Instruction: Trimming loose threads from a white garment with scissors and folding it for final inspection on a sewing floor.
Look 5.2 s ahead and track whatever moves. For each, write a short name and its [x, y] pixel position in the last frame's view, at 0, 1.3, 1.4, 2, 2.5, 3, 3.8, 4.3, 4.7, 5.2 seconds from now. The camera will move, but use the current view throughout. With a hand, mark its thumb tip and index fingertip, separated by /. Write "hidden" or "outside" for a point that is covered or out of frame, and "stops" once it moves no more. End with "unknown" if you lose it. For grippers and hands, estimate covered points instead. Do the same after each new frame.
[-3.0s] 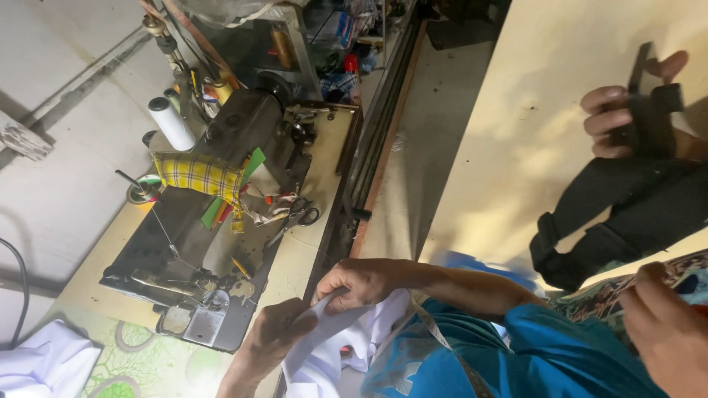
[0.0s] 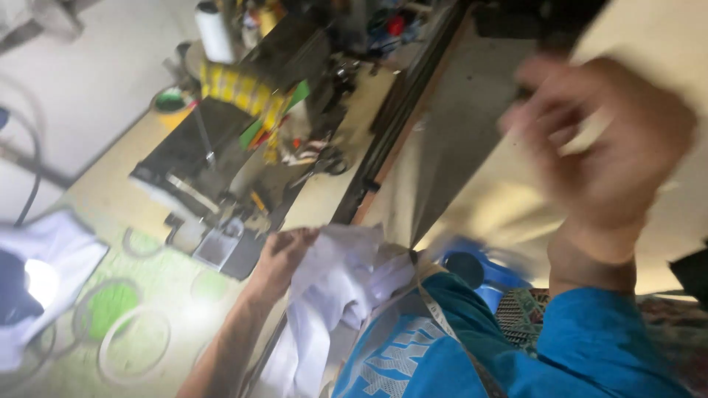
white garment: [330, 293] [304, 287] [303, 286] [301, 281] [300, 282] [303, 273] [310, 245] [274, 295] [226, 322] [219, 329]
left hand: [317, 230]/[305, 255] [293, 216]/[303, 234] [289, 214]/[302, 229] [283, 216]/[295, 230] [288, 212]/[300, 223] [289, 215]/[293, 229] [284, 243]/[283, 246] outside outside [188, 340]/[223, 322]
right hand: [541, 83]/[550, 73] [305, 225]/[318, 220] [310, 226]/[321, 217] [304, 221]/[310, 223] [304, 225]/[307, 229] [328, 180]/[332, 169] [336, 195]/[345, 201] [336, 189]/[355, 185] [316, 215]/[318, 211] [287, 218]/[280, 219]

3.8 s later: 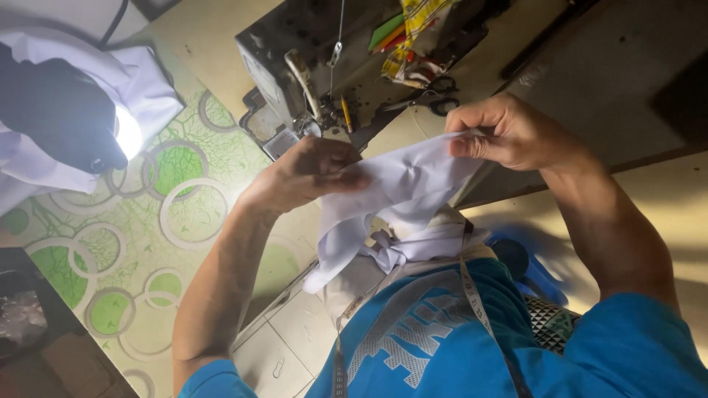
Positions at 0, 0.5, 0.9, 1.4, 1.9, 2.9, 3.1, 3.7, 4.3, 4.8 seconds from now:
white garment: [393, 193] [333, 227] [282, 238] [268, 235] [252, 243] [261, 240] [266, 241] [267, 237] [271, 239] [269, 256]
left hand: [367, 181]/[362, 180] [134, 272]/[178, 278] [9, 252]/[22, 249] [239, 237]/[273, 228] [348, 177]/[346, 172] [345, 190]/[335, 191] [349, 190]/[335, 180] [340, 213]/[340, 223] [327, 212]/[328, 212] [315, 211]/[317, 208]
right hand: [446, 148]/[453, 159] [453, 142]/[474, 144] [411, 161]/[414, 156] [371, 146]/[364, 145] [381, 188]/[374, 179] [351, 170]/[359, 169] [355, 158]/[353, 164] [379, 112]/[382, 115] [475, 198]/[472, 191] [387, 274]/[387, 271]

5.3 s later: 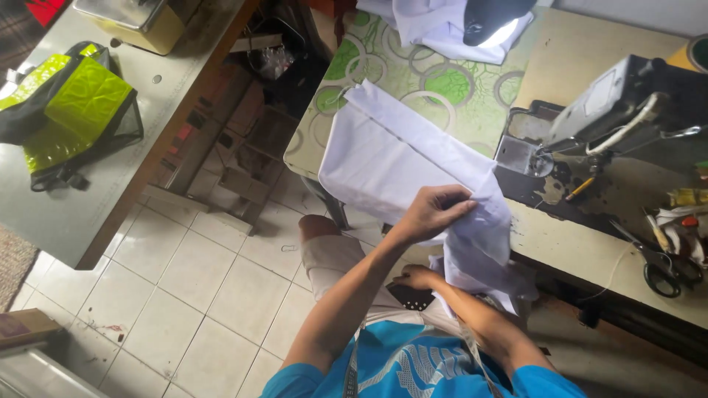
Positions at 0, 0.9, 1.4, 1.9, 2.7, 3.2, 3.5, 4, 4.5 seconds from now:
white garment: [409, 177] [407, 145] [416, 143] [421, 138] [423, 144] [395, 166] [384, 152] [379, 151] [386, 165]
left hand: [475, 204]/[478, 205] [482, 193]/[484, 192] [487, 194]/[489, 196] [492, 191]/[486, 199] [481, 196]/[487, 194] [418, 142]/[421, 106] [427, 108]/[432, 74] [423, 94]/[428, 57] [394, 90]/[398, 53]

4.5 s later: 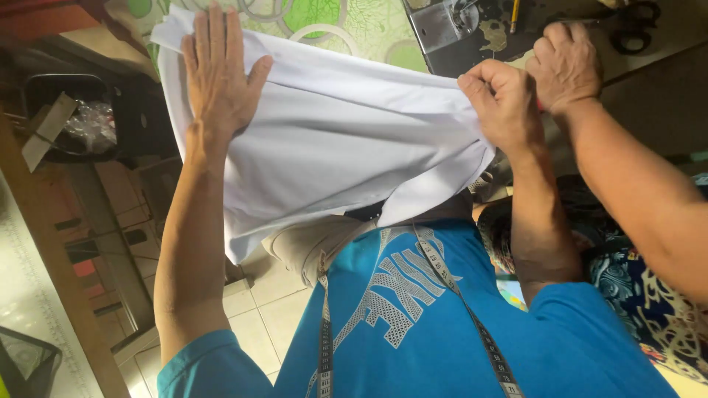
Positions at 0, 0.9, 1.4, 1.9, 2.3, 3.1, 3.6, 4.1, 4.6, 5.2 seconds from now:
white garment: [337, 144] [339, 136] [328, 128] [321, 128] [318, 130] [316, 126] [319, 124] [335, 134] [349, 132] [322, 112]
left hand: [269, 59]/[234, 12] [439, 65]/[402, 82] [436, 63]/[398, 69] [437, 59]/[391, 63] [430, 58]/[390, 70] [426, 72]/[398, 77] [429, 73]/[399, 79] [396, 89]/[388, 82] [359, 82]/[329, 74] [404, 75]/[415, 118]
right hand: [463, 84]/[465, 94] [462, 78]/[463, 71] [447, 73]/[448, 91] [433, 72]/[437, 78] [453, 84]/[456, 89] [435, 92]/[433, 99] [444, 92]/[442, 95] [468, 92]/[474, 96] [450, 88]/[455, 92] [446, 69]/[449, 64]

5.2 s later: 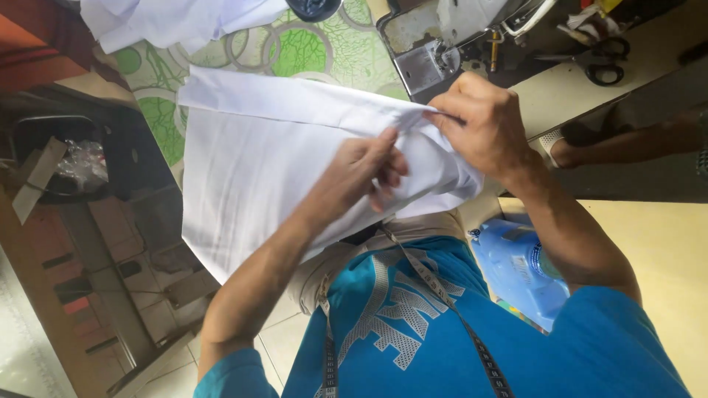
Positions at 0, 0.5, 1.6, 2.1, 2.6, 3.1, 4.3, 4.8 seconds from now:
white garment: [310, 160] [301, 162] [296, 167] [307, 167] [346, 175] [368, 171] [354, 172] [357, 186]
left hand: [387, 126]/[400, 162] [413, 139]/[413, 134] [403, 164]/[407, 169] [399, 144]/[409, 134] [356, 133]/[321, 91] [441, 113]/[411, 127] [421, 87]/[384, 103] [395, 141]/[385, 134]
right hand: [427, 112]/[430, 108] [443, 141]/[438, 135] [423, 128]/[419, 129] [436, 151]/[433, 142] [470, 128]/[462, 127] [478, 120]/[486, 101] [414, 137]/[408, 141] [420, 152]/[423, 148]

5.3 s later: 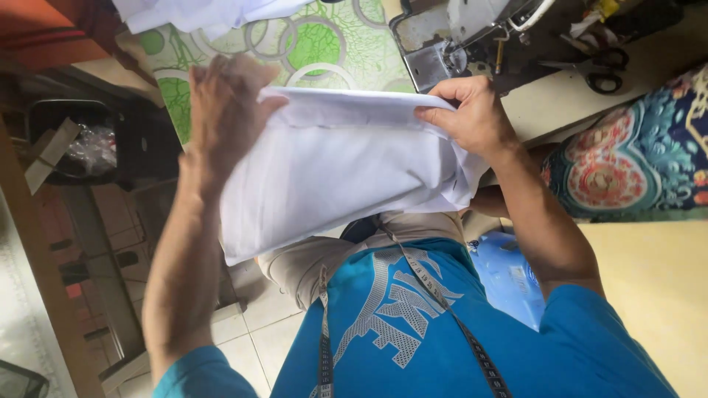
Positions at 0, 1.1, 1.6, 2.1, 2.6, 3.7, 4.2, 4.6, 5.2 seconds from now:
white garment: [343, 166] [313, 170] [302, 162] [309, 161] [314, 157] [329, 172] [358, 161] [335, 176] [321, 185]
left hand: [291, 94]/[281, 87] [387, 135]/[382, 137] [380, 141]/[379, 146] [386, 143]/[383, 141] [377, 152]/[383, 159] [358, 113]/[355, 99] [311, 112]/[294, 126] [308, 123]/[302, 105] [346, 114]/[303, 128]
right hand: [416, 113]/[421, 112] [401, 111]/[398, 109] [396, 116]/[394, 128] [390, 129]/[390, 128] [401, 127]/[386, 127] [397, 153]/[404, 147] [426, 97]/[437, 103] [376, 104]/[386, 104] [354, 125]/[359, 124]

